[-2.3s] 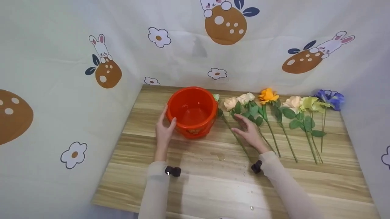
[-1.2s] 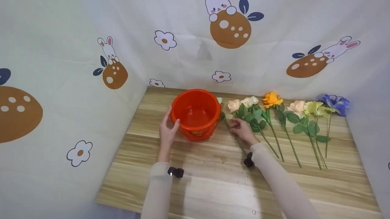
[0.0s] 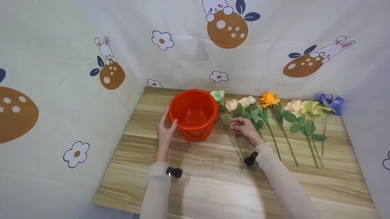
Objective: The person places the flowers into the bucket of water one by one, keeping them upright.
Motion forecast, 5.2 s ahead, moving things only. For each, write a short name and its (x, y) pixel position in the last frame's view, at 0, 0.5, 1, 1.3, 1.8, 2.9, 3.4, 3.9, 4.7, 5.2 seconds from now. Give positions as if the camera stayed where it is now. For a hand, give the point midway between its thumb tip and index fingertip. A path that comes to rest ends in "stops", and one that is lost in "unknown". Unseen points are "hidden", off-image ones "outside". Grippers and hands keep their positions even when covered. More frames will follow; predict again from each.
pale green rose: (230, 123) (234, 116) (232, 107) (229, 100) (221, 87) (215, 70) (214, 72) (208, 83) (191, 95) (187, 91)
right hand: (228, 126) (232, 118) (231, 110) (227, 103) (219, 91) (212, 76) (211, 78) (204, 89) (191, 104) (189, 104)

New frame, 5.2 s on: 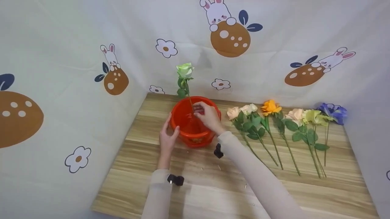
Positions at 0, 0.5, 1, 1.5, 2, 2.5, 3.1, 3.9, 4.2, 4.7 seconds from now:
peach rose: (246, 140) (246, 140) (246, 140) (246, 140) (246, 140) (246, 140) (248, 139) (244, 135) (242, 129) (243, 126)
right hand: (191, 111) (192, 109) (203, 109) (226, 111) (242, 121) (244, 133) (243, 137) (239, 137) (239, 132) (238, 127)

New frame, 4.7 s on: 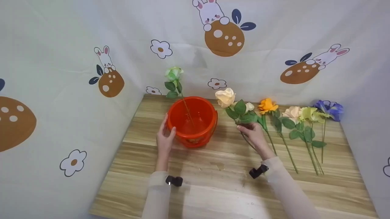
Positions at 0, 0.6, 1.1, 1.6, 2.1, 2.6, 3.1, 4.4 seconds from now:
peach rose: (238, 125) (240, 122) (242, 118) (240, 113) (240, 105) (241, 99) (230, 96) (197, 101)
right hand: (235, 126) (236, 125) (237, 122) (236, 117) (238, 108) (239, 99) (224, 100) (196, 108)

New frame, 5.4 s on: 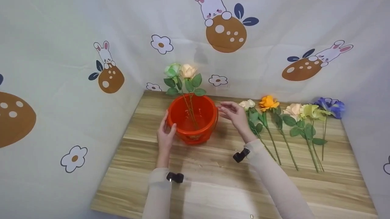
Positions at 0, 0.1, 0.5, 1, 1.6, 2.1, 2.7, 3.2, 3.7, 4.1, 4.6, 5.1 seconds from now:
cream rose: (258, 133) (258, 133) (258, 133) (258, 133) (258, 133) (258, 135) (251, 135) (252, 128) (252, 122) (248, 123) (238, 116) (224, 102)
right hand: (219, 107) (223, 108) (241, 113) (257, 124) (258, 140) (258, 142) (251, 143) (250, 139) (250, 135) (246, 130) (237, 123) (226, 111)

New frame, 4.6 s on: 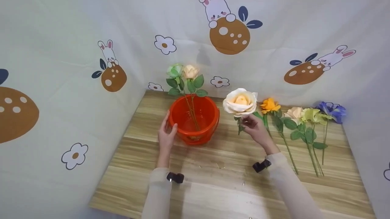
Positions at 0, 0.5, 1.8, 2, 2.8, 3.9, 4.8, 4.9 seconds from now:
cream rose: (240, 117) (227, 104) (186, 104) (183, 104) (179, 108) (181, 111) stops
right hand: (238, 125) (227, 113) (188, 115) (187, 117) (187, 115) (193, 108) (249, 115) (254, 117)

